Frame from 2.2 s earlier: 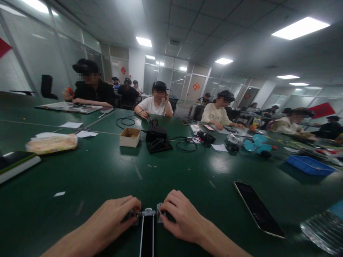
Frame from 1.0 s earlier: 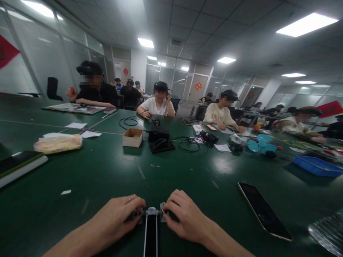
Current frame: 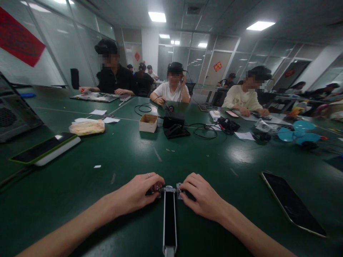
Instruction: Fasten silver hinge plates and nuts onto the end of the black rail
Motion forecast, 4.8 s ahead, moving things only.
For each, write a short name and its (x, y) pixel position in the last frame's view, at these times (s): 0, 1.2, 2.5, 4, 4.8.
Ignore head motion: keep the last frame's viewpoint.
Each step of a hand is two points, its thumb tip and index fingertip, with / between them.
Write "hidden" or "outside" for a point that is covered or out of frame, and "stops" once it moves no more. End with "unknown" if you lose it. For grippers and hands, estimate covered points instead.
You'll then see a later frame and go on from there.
black rail with silver frame: (170, 219) (170, 219) (161, 231) hidden hidden
silver hinge plate: (159, 192) (157, 190) (155, 191) (228, 151) (228, 151)
left hand: (156, 194)/(164, 188) (158, 194)/(163, 185) (151, 177)/(154, 175) (153, 181)/(155, 182) (154, 180)/(156, 181)
right hand: (183, 193)/(179, 191) (182, 193)/(179, 191) (165, 209)/(168, 195) (230, 150)/(229, 150) (230, 149)/(230, 150)

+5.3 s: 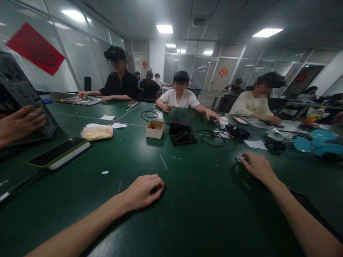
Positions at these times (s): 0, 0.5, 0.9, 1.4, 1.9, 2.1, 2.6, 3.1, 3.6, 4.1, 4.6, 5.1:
right hand: (242, 160)/(242, 159) (248, 159)/(242, 159) (257, 155)/(258, 156) (251, 160)/(259, 161) (260, 162)/(256, 162) (259, 163)/(257, 163) (261, 162)/(257, 162) (261, 164)/(259, 163) stops

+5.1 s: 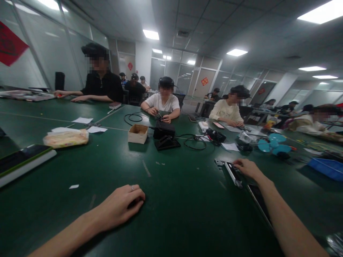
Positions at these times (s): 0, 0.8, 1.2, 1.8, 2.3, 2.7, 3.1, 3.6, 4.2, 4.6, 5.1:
black rail with silver frame: (233, 174) (233, 174) (233, 174) (233, 174) (233, 174) (233, 174) (233, 175) (231, 170) (232, 170) (231, 169) (230, 166)
right hand: (235, 166)/(233, 166) (237, 169)/(240, 171) (238, 170)/(240, 171) (239, 168)/(242, 170) (239, 170)/(241, 171) (237, 166)/(241, 168) (225, 165)/(234, 173) (222, 163)/(230, 166) (223, 164)/(231, 167) (225, 165)/(232, 165) (226, 165)/(232, 164)

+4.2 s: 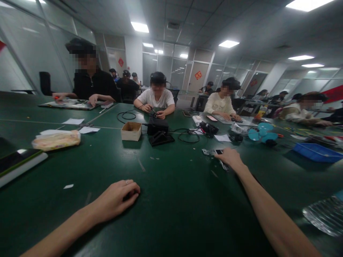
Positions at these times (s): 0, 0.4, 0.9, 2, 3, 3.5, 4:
black rail with silver frame: (223, 160) (223, 159) (221, 156) (228, 159) (226, 160) (163, 202) (157, 204)
left hand: (136, 195)/(139, 196) (136, 195)/(139, 196) (136, 195)/(139, 196) (136, 195)/(139, 196) (135, 196)/(138, 197) (139, 215)/(143, 206) (139, 206)/(146, 201)
right hand: (215, 155)/(222, 157) (217, 156)/(223, 155) (218, 155)/(224, 154) (223, 152)/(222, 153) (217, 149)/(218, 156) (162, 213)/(160, 196) (161, 196)/(158, 195)

